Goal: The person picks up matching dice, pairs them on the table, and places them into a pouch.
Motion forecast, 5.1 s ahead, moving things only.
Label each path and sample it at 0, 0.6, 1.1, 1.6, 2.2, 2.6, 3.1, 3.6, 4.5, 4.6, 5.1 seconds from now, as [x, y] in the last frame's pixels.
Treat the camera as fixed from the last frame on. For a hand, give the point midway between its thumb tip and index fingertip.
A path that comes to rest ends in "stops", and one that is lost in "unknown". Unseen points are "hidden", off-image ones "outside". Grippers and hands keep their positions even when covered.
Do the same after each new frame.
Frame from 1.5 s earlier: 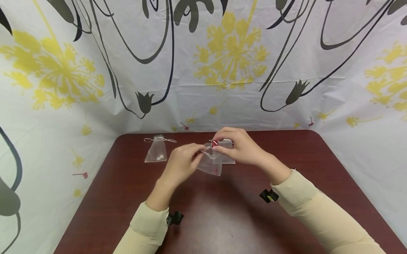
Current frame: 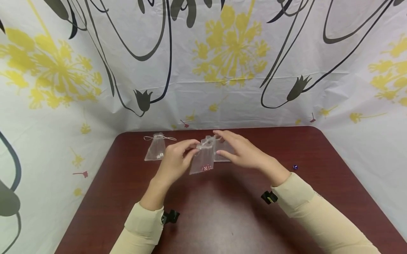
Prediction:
red die: [205, 168] [200, 171] [205, 172] [210, 173] [206, 172] [196, 163] [189, 165] [178, 162] [182, 159] stops
sheer drawstring pouch with red dice: [203, 157] [201, 160] [224, 158] [209, 159] [206, 159] [196, 156] [187, 154] [176, 150] [183, 151] stops
left hand: [203, 147] [201, 148] [198, 149] [206, 159] [196, 150] [177, 144] [166, 146] [162, 142] [178, 140] [184, 142] [205, 150]
right hand: [218, 144] [222, 156] [229, 149] [226, 147] [227, 147] [230, 146] [219, 141] [205, 137] [224, 124] [228, 127] [245, 136]

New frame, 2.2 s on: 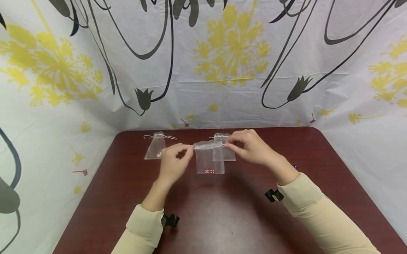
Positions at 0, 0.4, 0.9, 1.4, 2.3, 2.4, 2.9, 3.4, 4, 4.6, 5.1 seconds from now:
red die: [207, 171] [196, 162] [190, 164] [179, 162] [183, 159] stops
sheer drawstring pouch with red dice: [210, 158] [200, 155] [189, 153] [178, 149] [184, 151] stops
left hand: [197, 149] [179, 143] [167, 145] [162, 140] [179, 139] [184, 141] [206, 149] [215, 153] [223, 159] [223, 167] [222, 168]
right hand: [228, 147] [231, 145] [220, 141] [205, 136] [224, 124] [229, 126] [245, 136] [264, 139] [285, 149] [285, 176] [291, 183]

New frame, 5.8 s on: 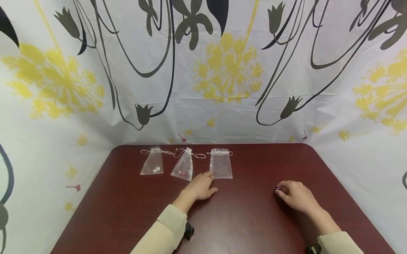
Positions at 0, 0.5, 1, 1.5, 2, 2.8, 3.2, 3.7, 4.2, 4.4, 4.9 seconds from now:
blue die: [277, 189] [264, 186] [246, 191] [227, 200] [217, 211] stops
right hand: [280, 191] [267, 188] [248, 192] [230, 200] [222, 212] [227, 197] [243, 177] [263, 175] [281, 175] [285, 176] [289, 183]

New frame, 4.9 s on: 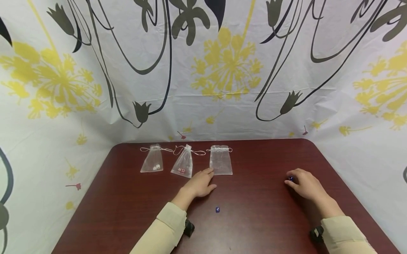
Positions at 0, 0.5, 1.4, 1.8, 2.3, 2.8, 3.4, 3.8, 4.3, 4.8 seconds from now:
blue die: [291, 179] [292, 179] [278, 176] [260, 186] [238, 195] [227, 206] stops
right hand: [289, 179] [292, 181] [278, 177] [261, 186] [239, 196] [229, 207] [228, 209] [231, 192] [234, 163] [237, 159]

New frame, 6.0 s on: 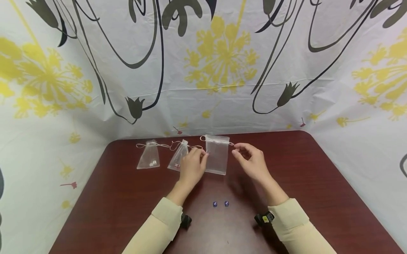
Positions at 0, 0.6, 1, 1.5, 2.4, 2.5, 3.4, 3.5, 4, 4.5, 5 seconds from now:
sheer drawstring pouch: [217, 155] [218, 159] [217, 159] [211, 161] [206, 162] [206, 162] [202, 163] [202, 162] [196, 162] stops
left hand: [210, 154] [210, 160] [201, 152] [205, 155] [200, 155] [202, 156] [197, 156] [196, 156] [190, 156] stops
right hand: [237, 150] [232, 150] [231, 152] [226, 154] [222, 157] [220, 157] [218, 160] [219, 161] [219, 174] [214, 190] [215, 203]

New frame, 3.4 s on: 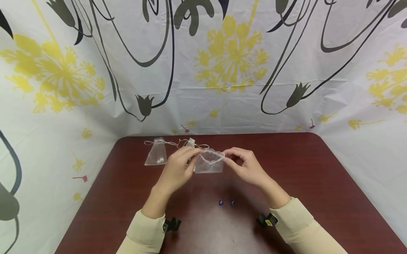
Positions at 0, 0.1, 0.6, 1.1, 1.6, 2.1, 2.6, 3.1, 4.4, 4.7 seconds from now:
blue die: [221, 202] [221, 202] [221, 202] [221, 202] [221, 202] [219, 203] [222, 181] [229, 156] [206, 179] [205, 181]
left hand: [205, 154] [204, 155] [199, 155] [199, 155] [200, 156] [200, 157] [200, 157] [201, 159] [207, 162] [206, 163]
right hand: [226, 159] [227, 160] [226, 173] [221, 189] [221, 202] [223, 204] [226, 183] [233, 160] [229, 155] [238, 159]

